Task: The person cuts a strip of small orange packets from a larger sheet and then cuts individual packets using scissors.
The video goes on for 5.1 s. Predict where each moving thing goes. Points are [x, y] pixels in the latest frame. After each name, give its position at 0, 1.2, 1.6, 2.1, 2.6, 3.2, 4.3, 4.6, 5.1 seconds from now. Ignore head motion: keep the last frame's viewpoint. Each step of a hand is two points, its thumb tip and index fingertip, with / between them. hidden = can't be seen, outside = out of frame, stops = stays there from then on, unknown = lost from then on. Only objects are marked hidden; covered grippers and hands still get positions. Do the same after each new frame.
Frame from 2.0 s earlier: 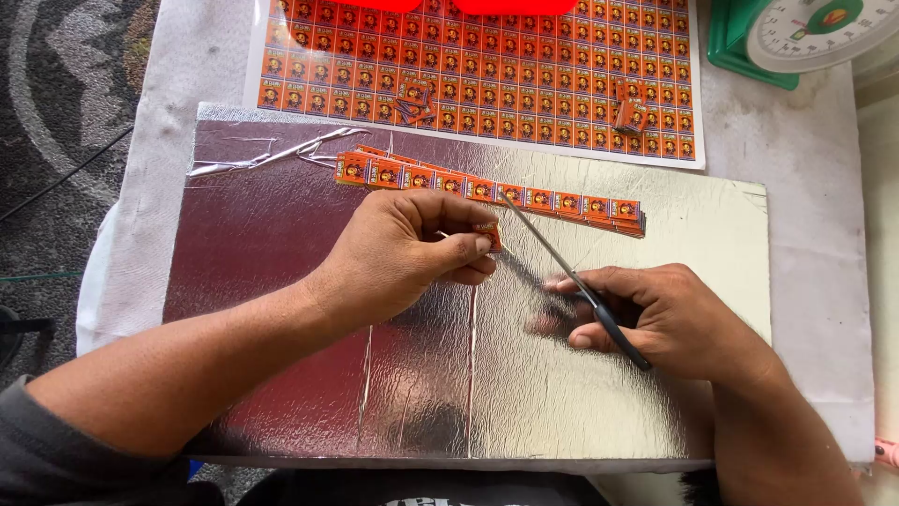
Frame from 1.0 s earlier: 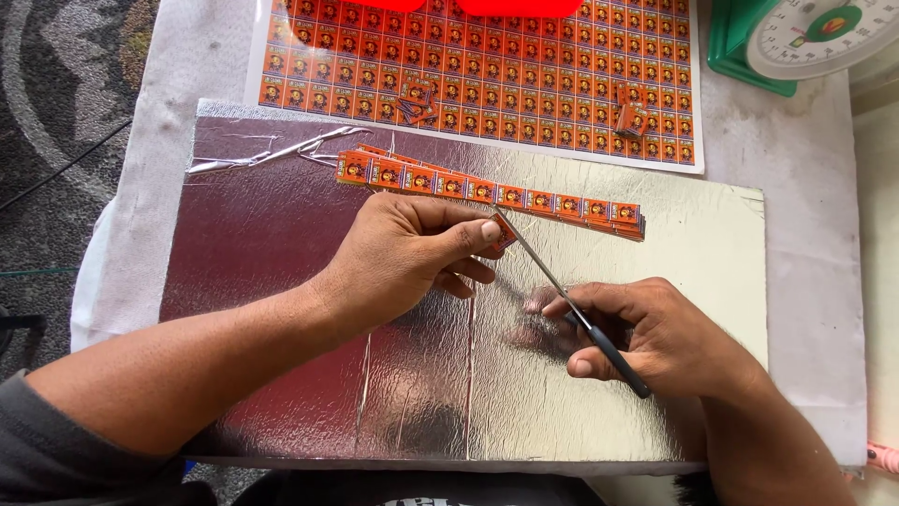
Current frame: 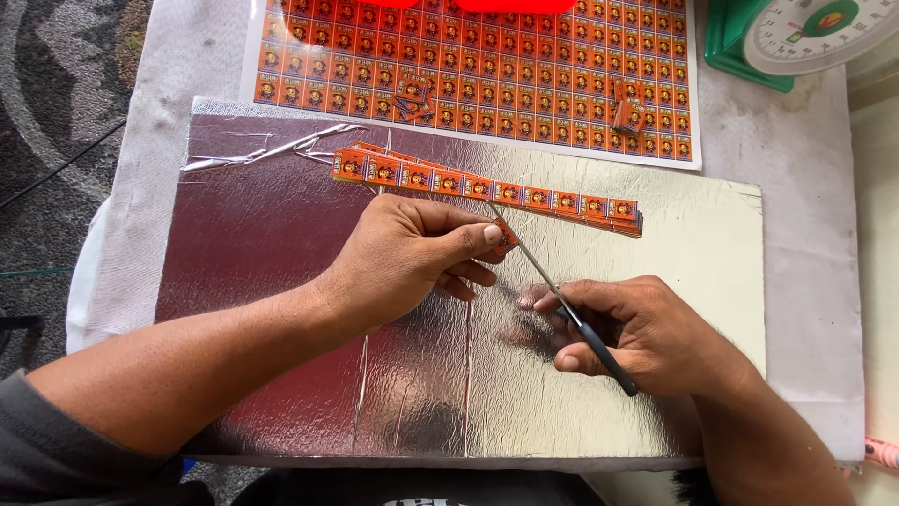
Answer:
small orange packet: [503, 236] [504, 239] [505, 240] [505, 240] [504, 240] [504, 242] [392, 102] stops
left hand: [496, 233]/[510, 241] [496, 234]/[509, 243] [496, 235]/[508, 242] [496, 234]/[509, 244] [495, 236]/[508, 243] [496, 238]/[508, 245] [392, 105]/[391, 69] [430, 246]/[465, 232] [430, 250]/[466, 226]
right hand: [553, 364]/[530, 306] [552, 365]/[528, 306] [553, 365]/[532, 305] [553, 366]/[531, 305] [551, 365]/[531, 304] [553, 363]/[536, 308] [564, 354]/[547, 303] stops

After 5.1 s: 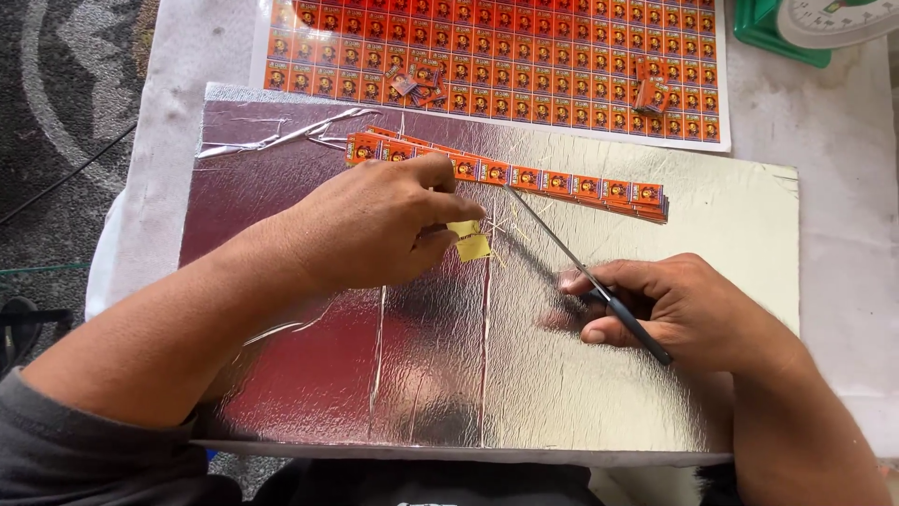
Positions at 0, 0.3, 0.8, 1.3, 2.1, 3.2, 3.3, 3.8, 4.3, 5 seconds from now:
black-handled scissors: [591, 278] [592, 278] [591, 278] [591, 280] [594, 279] [602, 258] [602, 258] [569, 268] [597, 238] [591, 239]
small orange packet: [462, 228] [453, 222] [454, 224] [459, 226] [507, 265] [509, 252] [515, 270] [531, 312] [541, 289] [536, 286]
left hand: [446, 237]/[482, 212] [440, 232]/[477, 209] [448, 230]/[461, 225] [438, 231]/[483, 219] [497, 272]/[510, 274] [508, 259]/[504, 254] [510, 276]/[513, 273] [533, 322]/[533, 303] [524, 290]/[534, 299] [534, 299]/[523, 314]
right hand: [590, 340]/[569, 290] [589, 340]/[570, 288] [590, 343]/[568, 288] [589, 343]/[568, 289] [592, 341]/[567, 286] [585, 322]/[579, 272] [578, 322]/[566, 270] [542, 326]/[543, 281] [554, 295]/[560, 257] [549, 301]/[555, 261]

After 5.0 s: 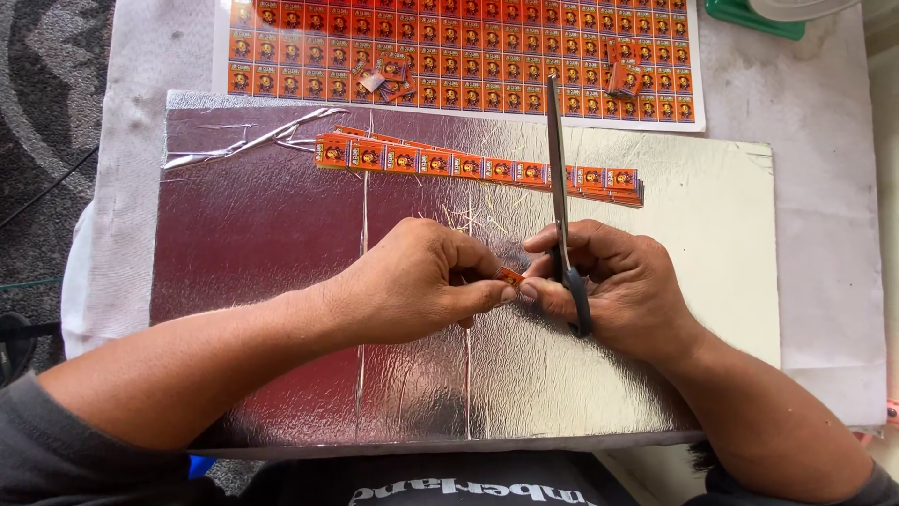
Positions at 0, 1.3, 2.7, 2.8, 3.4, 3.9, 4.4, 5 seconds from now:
black-handled scissors: [562, 229] [564, 290] stops
small orange packet: [510, 278] [485, 242] stops
left hand: [507, 293]/[498, 308] [489, 254]/[487, 269] [482, 260]/[487, 272] [486, 258]/[481, 276] [476, 263]/[486, 274] [477, 261]/[483, 276] [480, 261]/[488, 273] [491, 258]/[484, 279]
right hand: [524, 292]/[528, 253] [568, 361]/[535, 304] [564, 361]/[542, 306] [564, 364]/[541, 308] [564, 360]/[528, 304] [565, 360]/[532, 303] [561, 361]/[528, 304] [566, 364]/[537, 308]

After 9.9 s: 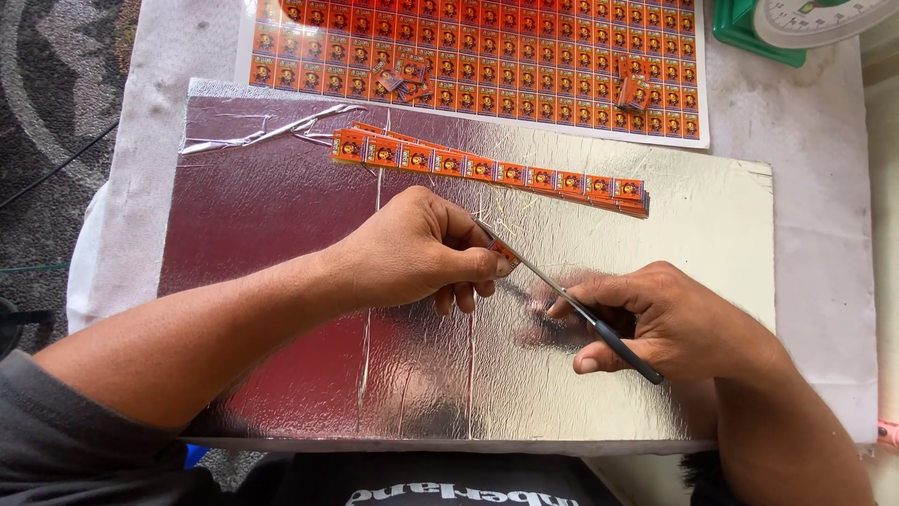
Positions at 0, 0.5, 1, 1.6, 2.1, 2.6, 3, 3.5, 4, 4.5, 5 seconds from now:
black-handled scissors: [570, 299] [570, 299] [569, 299] [569, 299] [572, 294] [578, 274] [572, 278] [575, 275] stops
small orange packet: [506, 254] [505, 256] [505, 256] [506, 256] [507, 252] [486, 193] [411, 77] hidden hidden hidden hidden
left hand: [507, 267]/[490, 288] [506, 268]/[489, 290] [508, 268]/[491, 289] [508, 269]/[492, 288] [509, 265]/[489, 287] [476, 206]/[489, 198] [407, 76]/[396, 94] [463, 251]/[450, 247] [454, 249]/[460, 235] [457, 235]/[463, 227] [461, 231]/[483, 205]
right hand: [575, 372]/[550, 317] [576, 372]/[551, 317] [575, 374]/[549, 316] [575, 373]/[547, 317] [572, 360]/[549, 311] [580, 334]/[559, 287] [572, 338]/[559, 297] [574, 337]/[556, 292] [577, 337]/[554, 285] stops

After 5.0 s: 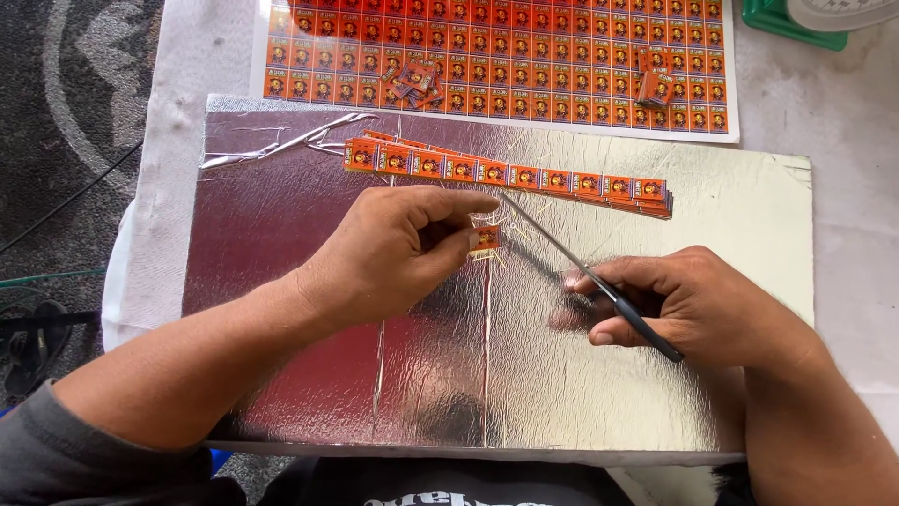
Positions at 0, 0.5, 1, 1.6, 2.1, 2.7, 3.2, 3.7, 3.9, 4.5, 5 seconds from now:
black-handled scissors: [596, 280] [594, 278] [592, 278] [592, 293] [589, 298] [581, 300] stops
small orange packet: [485, 238] [483, 237] [485, 247] [500, 240] stops
left hand: [472, 237]/[493, 210] [466, 243]/[479, 238] [492, 256]/[486, 251] [501, 249]/[504, 252] [499, 238]/[501, 247] stops
right hand: [597, 343]/[569, 286] [597, 342]/[573, 288] [598, 345]/[571, 285] [588, 363]/[567, 309] [589, 368]/[570, 315] [580, 369]/[561, 315] [576, 369]/[551, 309] stops

